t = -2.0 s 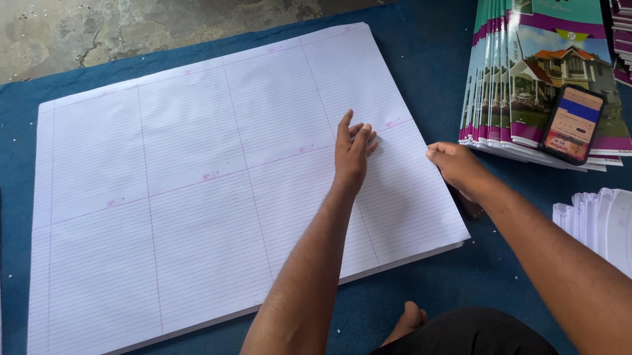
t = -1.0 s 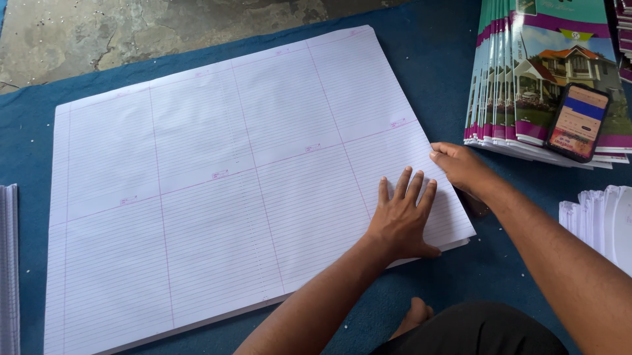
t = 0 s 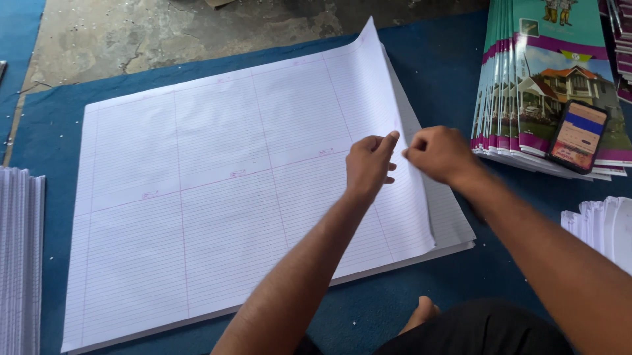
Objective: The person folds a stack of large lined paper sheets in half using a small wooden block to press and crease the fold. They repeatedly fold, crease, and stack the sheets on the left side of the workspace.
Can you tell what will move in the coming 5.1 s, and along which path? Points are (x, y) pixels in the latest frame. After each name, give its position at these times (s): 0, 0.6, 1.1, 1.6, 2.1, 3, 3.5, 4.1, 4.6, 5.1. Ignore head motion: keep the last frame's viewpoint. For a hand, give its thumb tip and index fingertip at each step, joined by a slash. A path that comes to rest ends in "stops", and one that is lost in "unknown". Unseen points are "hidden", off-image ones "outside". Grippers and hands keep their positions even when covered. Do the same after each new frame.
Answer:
bunch of large lined paper sheets: (262, 173) (251, 184) (247, 182) (211, 190) (194, 195) (187, 196) (189, 194) (193, 194) (187, 196) (185, 204)
left hand: (395, 135)/(390, 147) (318, 161)/(316, 168) (244, 191)/(238, 194) (158, 208)/(153, 211) (115, 224)/(109, 230) (104, 226)/(99, 228) (103, 225)/(102, 225) (139, 216)/(144, 209) (240, 228)/(215, 199) (236, 232)/(222, 187)
right hand: (404, 153)/(417, 160) (319, 188)/(333, 190) (314, 192)/(327, 156) (274, 202)/(284, 162) (255, 203)/(265, 161) (251, 179)/(263, 151) (251, 186)/(262, 153) (249, 193)/(254, 157) (248, 195)/(259, 155) (301, 183)/(321, 134)

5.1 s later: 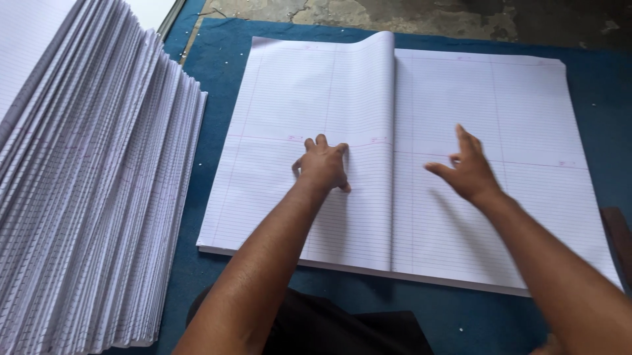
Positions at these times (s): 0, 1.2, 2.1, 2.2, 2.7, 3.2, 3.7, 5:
bunch of large lined paper sheets: (311, 153) (308, 151) (308, 149) (309, 148) (311, 144) (314, 141) (314, 139) (310, 143)
small brown wooden block: (620, 245) (614, 228) (407, 173) (401, 182) (406, 152) (404, 93) (406, 57) (409, 120)
left hand: (351, 193)/(346, 148) (348, 196)/(354, 146) (361, 200)/(361, 149) (362, 200)/(361, 148) (361, 198)/(362, 147) (365, 195)/(364, 145) (363, 195)/(364, 144) (363, 195)/(355, 140)
right hand: (425, 167)/(461, 124) (602, 225)/(617, 223) (410, 175)/(391, 156) (405, 182)/(380, 167) (411, 160)/(392, 141) (412, 103)/(400, 85) (410, 72)/(410, 47) (412, 129)/(398, 110)

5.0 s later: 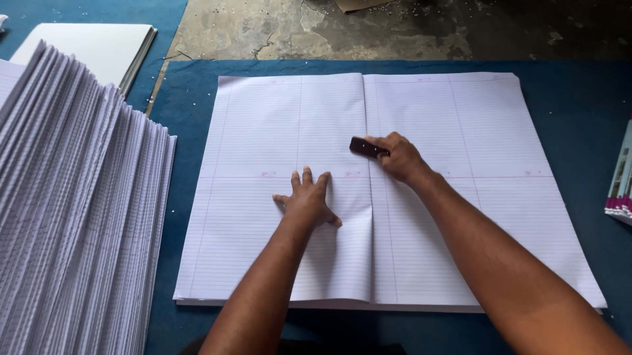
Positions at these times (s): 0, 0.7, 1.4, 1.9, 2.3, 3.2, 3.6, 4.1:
bunch of large lined paper sheets: (284, 179) (281, 183) (283, 184) (281, 182) (282, 183) (285, 182) (286, 180) (306, 183)
small brown wooden block: (376, 152) (382, 226) (389, 286) (405, 269) (485, 213) (501, 220) stops
left hand: (342, 227)/(329, 172) (342, 226)/(316, 184) (340, 224)/(315, 182) (339, 225)/(313, 183) (339, 225)/(313, 182) (342, 225)/(315, 183) (342, 222)/(317, 201) (286, 194)/(274, 181)
right hand: (382, 156)/(367, 140) (383, 225)/(363, 211) (397, 279)/(370, 271) (415, 266)/(387, 252) (478, 212)/(483, 188) (388, 197)/(399, 183) (367, 187)/(383, 178) (377, 176)/(378, 187)

